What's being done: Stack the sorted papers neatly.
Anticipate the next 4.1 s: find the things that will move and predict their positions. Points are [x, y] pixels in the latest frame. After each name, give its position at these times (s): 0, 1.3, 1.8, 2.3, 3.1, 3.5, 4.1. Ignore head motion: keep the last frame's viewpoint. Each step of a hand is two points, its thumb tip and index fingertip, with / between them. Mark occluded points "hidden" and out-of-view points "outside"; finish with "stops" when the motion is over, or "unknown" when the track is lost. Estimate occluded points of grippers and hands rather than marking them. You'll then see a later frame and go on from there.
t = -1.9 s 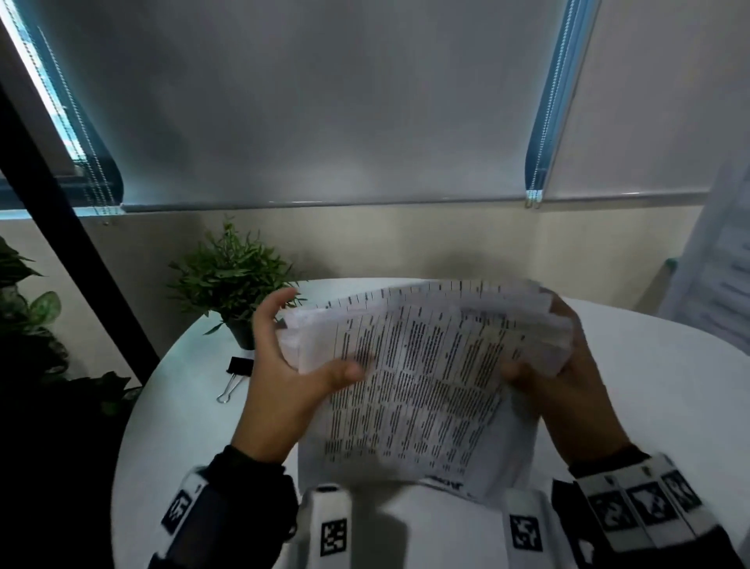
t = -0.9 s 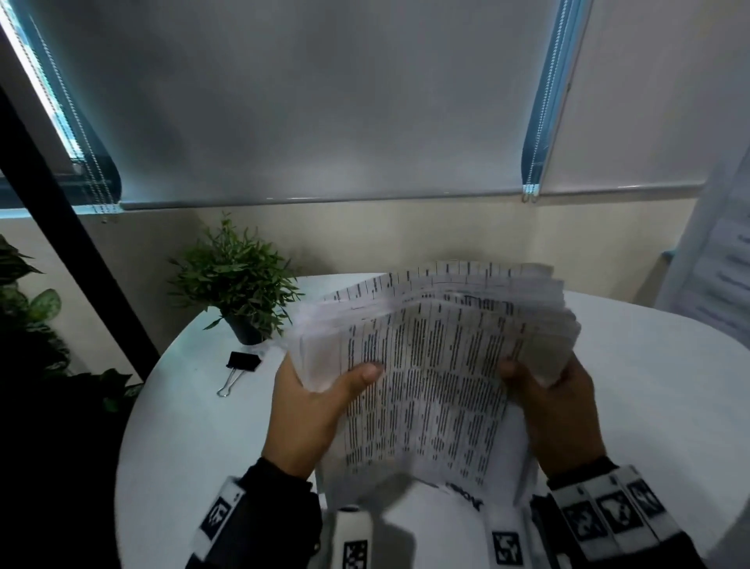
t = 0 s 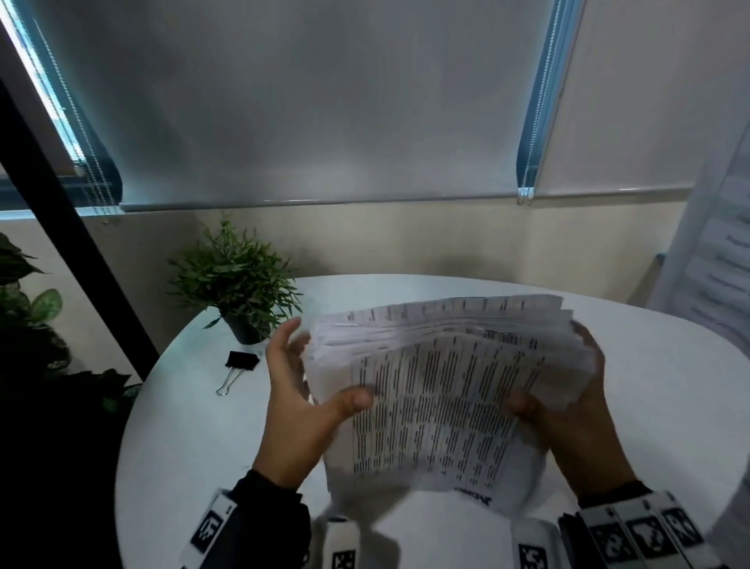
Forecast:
stack of printed papers: [443, 401] [422, 408] [425, 406] [420, 409] [431, 400] [422, 376] [426, 390]
left hand: [377, 401]/[317, 320] [384, 381]/[351, 327] [382, 381]/[352, 328] [381, 380]/[349, 330] [378, 384]/[369, 337] [382, 370]/[366, 321] [377, 385]/[327, 305]
right hand: [500, 420]/[532, 325] [422, 332]/[437, 280] [446, 314]/[455, 325] [435, 285]/[453, 253] [531, 403]/[606, 253] [476, 356]/[489, 307] [487, 386]/[513, 305]

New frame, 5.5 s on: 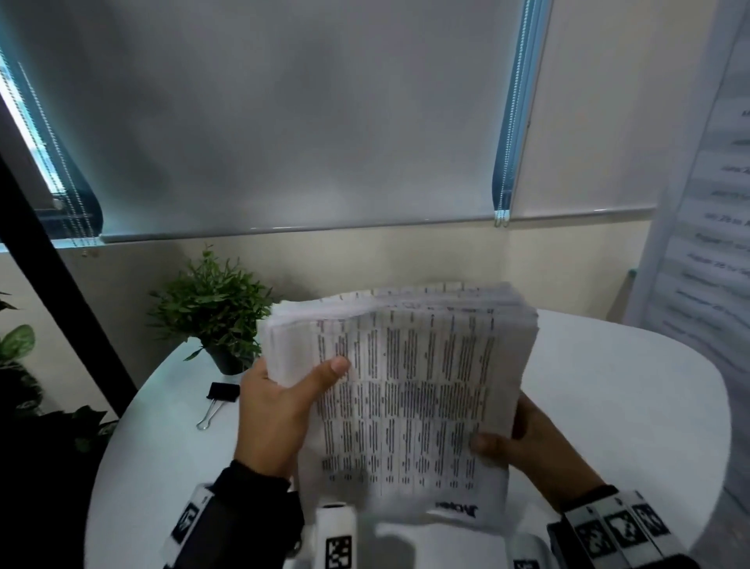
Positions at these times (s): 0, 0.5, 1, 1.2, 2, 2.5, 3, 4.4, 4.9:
stack of printed papers: [404, 405] [414, 356] [430, 404] [428, 410] [422, 422] [417, 430] [425, 435] [431, 432] [431, 439]
left hand: [343, 366]/[334, 340] [341, 366]/[318, 332] [358, 396]/[330, 367] [360, 410]/[342, 425] unknown
right hand: [477, 452]/[465, 388] [472, 403]/[476, 361] [484, 427]/[497, 397] [493, 401]/[499, 378] unknown

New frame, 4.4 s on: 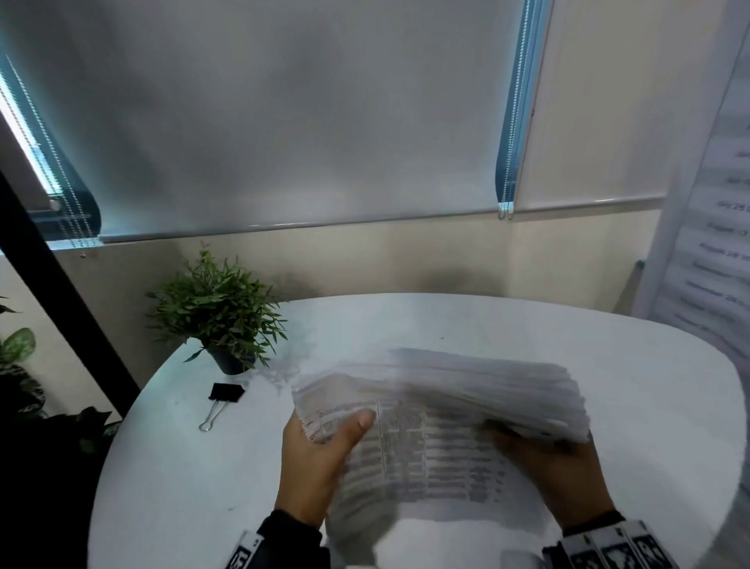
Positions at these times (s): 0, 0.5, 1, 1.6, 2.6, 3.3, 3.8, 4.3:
stack of printed papers: [436, 436] [435, 445] [439, 444] [426, 431] [431, 427] [427, 431] [418, 434] [421, 438]
left hand: [385, 438]/[360, 399] [365, 436]/[332, 374] [364, 432]/[334, 378] [438, 400]/[405, 384] [380, 398]/[348, 348] [394, 423]/[375, 378] [393, 422]/[372, 373] [388, 426]/[368, 377]
right hand: [491, 450]/[496, 400] [507, 464]/[494, 407] [499, 442]/[499, 409] [425, 454]/[476, 273] [504, 402]/[502, 353] [438, 385]/[509, 239] [401, 366]/[427, 318] [436, 399]/[432, 360]

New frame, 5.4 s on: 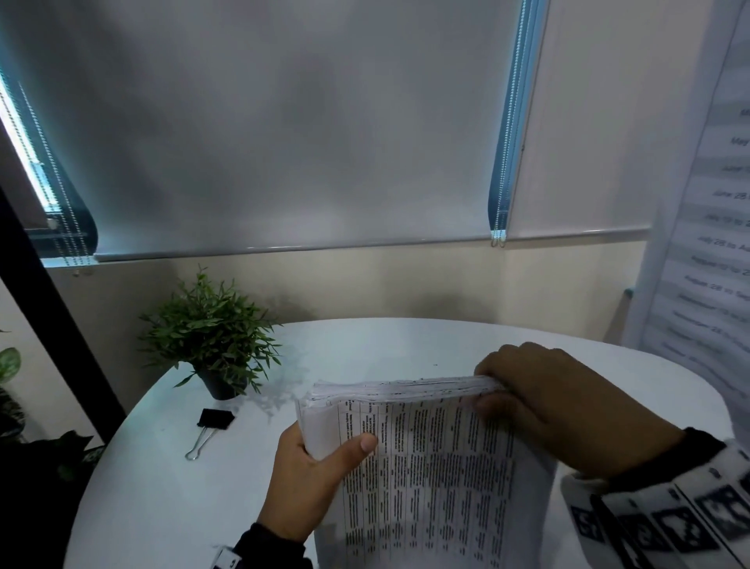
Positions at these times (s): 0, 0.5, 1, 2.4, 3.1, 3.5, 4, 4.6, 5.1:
stack of printed papers: [428, 472] [427, 455] [432, 458] [418, 466] [438, 456] [416, 433] [411, 422] [416, 445] [403, 457]
left hand: [382, 448]/[371, 418] [373, 427]/[359, 402] [392, 450]/[355, 389] [390, 423]/[383, 400] [395, 411]/[380, 397] [401, 423]/[352, 384] [376, 407]/[356, 387] [372, 434]/[363, 401] [376, 445]/[368, 416]
right hand: [471, 402]/[479, 401] [488, 410]/[505, 373] [490, 418]/[497, 398] [371, 417]/[391, 335] [478, 439]/[485, 399] [439, 430]/[477, 395] [447, 417]/[465, 387] [514, 383]/[526, 322] [366, 394]/[401, 348]

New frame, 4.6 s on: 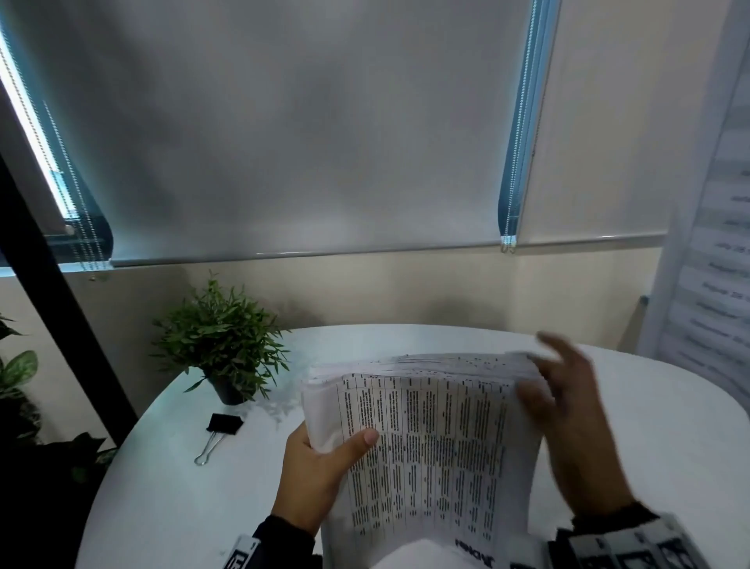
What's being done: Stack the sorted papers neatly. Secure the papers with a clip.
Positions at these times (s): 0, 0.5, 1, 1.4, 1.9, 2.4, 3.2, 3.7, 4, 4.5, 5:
stack of printed papers: [424, 455] [410, 468] [427, 464] [440, 467] [437, 442] [437, 443] [444, 455] [412, 509] [365, 560] outside [226, 545]
left hand: [379, 443]/[370, 409] [383, 455]/[375, 424] [401, 466]/[386, 419] [391, 446]/[384, 415] [412, 426]/[388, 415] [380, 398]/[378, 389] [391, 404]/[370, 412] [357, 484]/[348, 443] [314, 528]/[299, 491] [192, 542]/[191, 531] [149, 528]/[146, 512]
right hand: [525, 395]/[536, 332] [373, 404]/[408, 356] [451, 409]/[453, 397] [505, 423]/[512, 390] [478, 418]/[499, 407] [481, 423]/[489, 392] [487, 441]/[496, 414] [474, 512]/[448, 451] [435, 482]/[459, 348] [227, 502]/[229, 443] [262, 437]/[248, 447]

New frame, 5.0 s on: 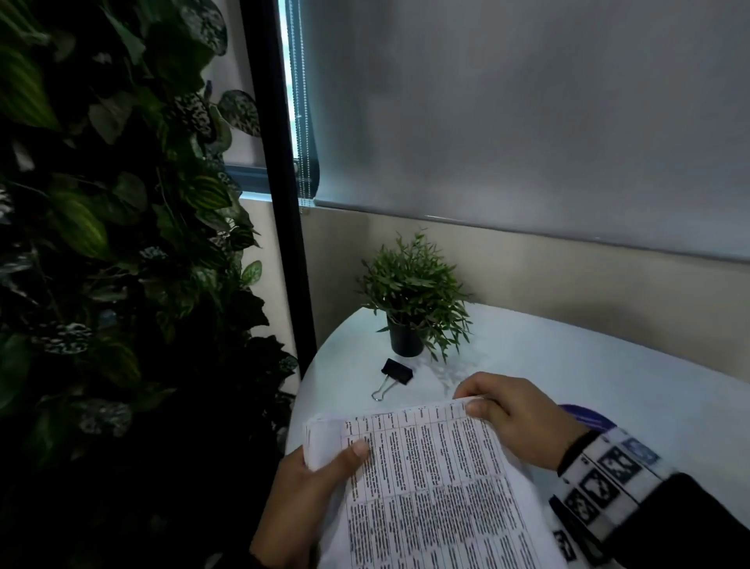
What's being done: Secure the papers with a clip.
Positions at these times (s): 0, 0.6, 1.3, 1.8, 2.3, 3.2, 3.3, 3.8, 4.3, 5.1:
stack of printed papers: [431, 495] [418, 503] [429, 518] [476, 525] outside outside outside outside outside outside
black binder clip: [396, 373] [396, 373] [414, 414] [506, 368] [585, 498] [584, 568] outside [569, 550] [542, 565] outside
left hand: [372, 448]/[369, 432] [380, 457]/[369, 466] [380, 453]/[368, 457] [432, 425]/[427, 421] [556, 469]/[546, 454] [588, 486]/[584, 478] [590, 488]/[582, 478] [553, 466]/[542, 469] [569, 495]/[555, 482] [540, 495]/[560, 518]
right hand: [463, 404]/[456, 410] [395, 413]/[375, 394] [410, 406]/[421, 399] [539, 343]/[532, 323] [593, 434]/[595, 418] [576, 514]/[590, 485] [577, 517]/[595, 494] outside outside outside/[544, 530]

